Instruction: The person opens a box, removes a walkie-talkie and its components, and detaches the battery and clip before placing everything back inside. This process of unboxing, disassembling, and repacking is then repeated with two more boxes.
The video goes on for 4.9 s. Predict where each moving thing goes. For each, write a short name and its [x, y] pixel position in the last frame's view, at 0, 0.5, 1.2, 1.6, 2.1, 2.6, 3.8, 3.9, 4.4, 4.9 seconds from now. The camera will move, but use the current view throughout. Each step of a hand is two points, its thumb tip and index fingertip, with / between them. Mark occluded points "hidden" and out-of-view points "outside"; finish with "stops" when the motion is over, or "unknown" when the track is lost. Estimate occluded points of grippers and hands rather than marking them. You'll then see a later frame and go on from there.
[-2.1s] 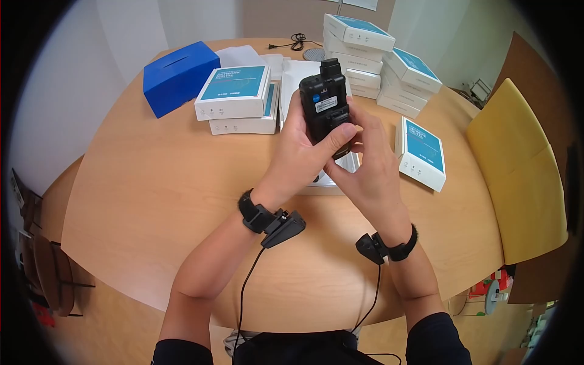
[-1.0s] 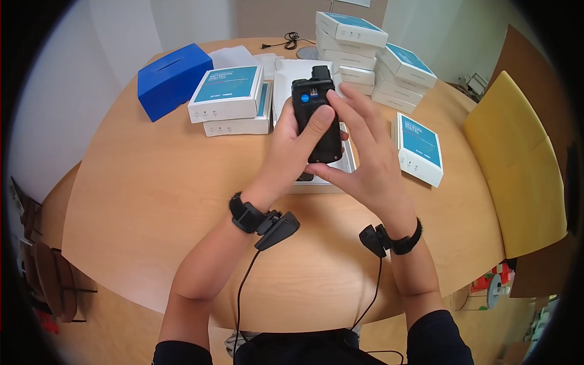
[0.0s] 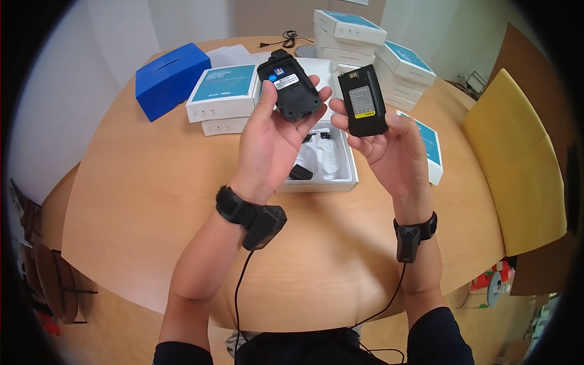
black walkie-talkie body: [288, 86] [294, 84] [306, 99] [329, 116] [332, 120] [332, 122] [348, 134] [339, 148] [332, 156] [332, 160]
black battery pack with belt clip: [362, 101] [323, 118] [315, 129] [331, 138] [333, 130] [334, 130] [351, 135] [342, 149] [335, 156] [333, 161]
left hand: [263, 79]/[298, 71] [275, 81]/[299, 67] [334, 112]/[317, 84] [352, 130]/[338, 101] [353, 129]/[340, 109] [354, 129]/[339, 113] [275, 132]/[269, 119] [275, 146]/[263, 127] [279, 154]/[271, 131] [277, 154]/[271, 133]
right hand: [387, 113]/[351, 93] [325, 147]/[337, 96] [310, 161]/[336, 97] [316, 174]/[348, 82] [319, 164]/[345, 90] [321, 160]/[342, 95] [342, 162]/[348, 112] [335, 172]/[338, 125] [330, 177]/[327, 138] [326, 162]/[320, 141]

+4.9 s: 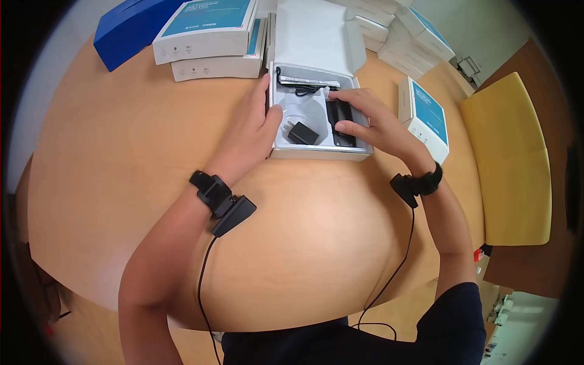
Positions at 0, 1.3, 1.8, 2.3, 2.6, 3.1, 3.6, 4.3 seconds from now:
left hand: [276, 107]/[267, 79] [278, 107]/[265, 75] [277, 100]/[268, 71] [278, 101]/[270, 76] [280, 98]/[268, 70] [274, 97]/[270, 70] [272, 98]/[271, 72] [269, 86]/[271, 72]
right hand: [339, 124]/[334, 96] [362, 74]/[360, 57] [366, 93]/[363, 74] [362, 97]/[361, 87] [365, 96]/[363, 85] [365, 92]/[362, 80] [363, 92]/[363, 81] [377, 91]/[359, 84]

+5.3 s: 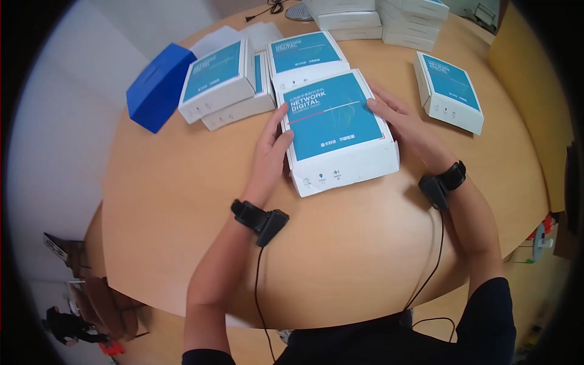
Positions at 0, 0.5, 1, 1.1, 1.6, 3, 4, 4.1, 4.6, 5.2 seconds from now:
white and teal cardboard box: [336, 130] [350, 131] [319, 126] [318, 127] [326, 130] [325, 138] [321, 135] [319, 136] [323, 135] [323, 133]
left hand: [290, 134]/[289, 109] [333, 166]/[318, 113] [297, 152]/[266, 115] [295, 151]/[269, 115] [295, 150]/[272, 113] [299, 149]/[277, 110] [245, 142]/[266, 96] [248, 138]/[266, 97] [262, 101]/[272, 95] [255, 95]/[270, 95]
right hand: [370, 100]/[359, 90] [380, 91]/[359, 97] [411, 91]/[379, 68] [403, 128]/[373, 71] [393, 127]/[373, 78] [389, 129]/[369, 86] [376, 142]/[357, 86] [376, 142]/[357, 86] [377, 152]/[359, 81] [375, 143]/[357, 79]

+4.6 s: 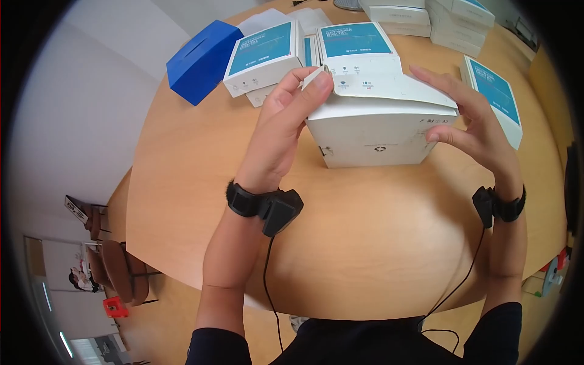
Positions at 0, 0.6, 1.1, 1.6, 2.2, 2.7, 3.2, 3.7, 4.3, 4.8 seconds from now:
white and teal cardboard box: [379, 120] [389, 116] [387, 120] [380, 123] [382, 126] [382, 126] [379, 128] [381, 133] [392, 127] [442, 88]
left hand: [323, 75]/[330, 73] [316, 68]/[329, 73] [307, 75]/[326, 70] [303, 76]/[323, 68] [320, 93]/[318, 70] [313, 100]/[319, 78] [304, 105]/[321, 78] [312, 89]/[315, 82] [315, 122]/[328, 88] [293, 66]/[328, 73]
right hand: [429, 146]/[417, 73] [428, 137]/[415, 71] [429, 133]/[415, 74] [430, 136]/[417, 73] [430, 136]/[417, 74] [431, 137]/[417, 75] [431, 137]/[418, 75] [430, 139]/[417, 76] [428, 135]/[419, 77] [445, 111]/[438, 70]

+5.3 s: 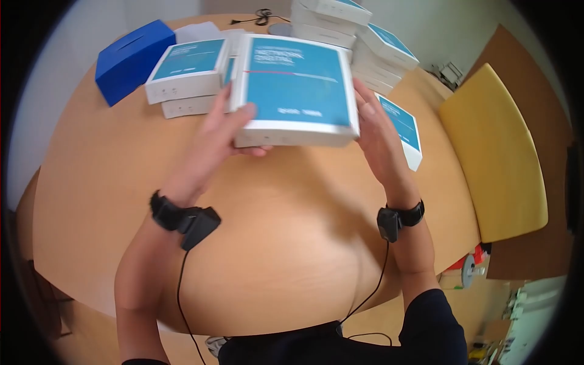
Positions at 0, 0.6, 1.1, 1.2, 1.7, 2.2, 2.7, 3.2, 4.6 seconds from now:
white and teal cardboard box: [294, 91] [375, 98] [398, 115] [397, 115] [394, 116] [400, 119] [411, 119] stops
white and teal cardboard box: [276, 75] [276, 75] [276, 75] [276, 75] [276, 75] [276, 75] [276, 75] [276, 75] [296, 159]
white and teal cardboard box: [401, 128] [401, 128] [401, 128] [401, 128] [401, 128] [388, 144] [400, 139] [403, 142] [403, 142]
left hand: [255, 105]/[248, 86] [267, 139]/[268, 130] [266, 148]/[262, 135] [265, 149]/[262, 135] [266, 151]/[264, 137] [266, 153]/[264, 137] [264, 152]/[261, 137] [265, 152]/[261, 136] [237, 129]/[239, 112]
right hand: [361, 109]/[349, 81] [410, 101]/[397, 101] [421, 112]/[415, 118] [418, 112]/[416, 119] [363, 114]/[375, 89] [377, 119]/[385, 93] [392, 121]/[399, 95] [305, 114]/[306, 75] [353, 189]/[325, 163]

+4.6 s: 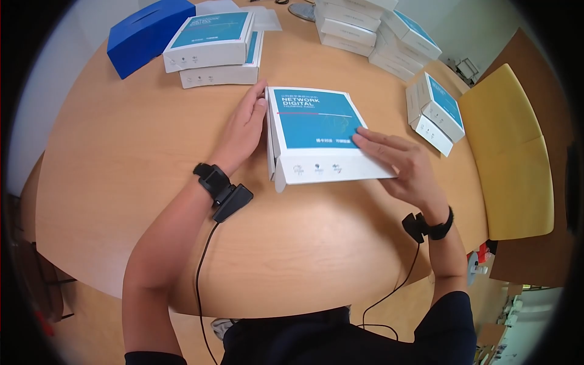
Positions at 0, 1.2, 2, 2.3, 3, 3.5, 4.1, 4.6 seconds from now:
slim clear packet with white label: hidden [318, 100] [318, 100] [318, 100] [324, 101] [376, 84] hidden hidden
left hand: [263, 99]/[264, 83] [276, 108]/[269, 86] stops
right hand: [381, 167]/[357, 138] [343, 63]/[351, 50] [309, 146]/[300, 115] [308, 146]/[302, 132] [336, 103]/[337, 100] [383, 92]/[382, 89] [321, 109]/[311, 101] [303, 102]/[296, 92]

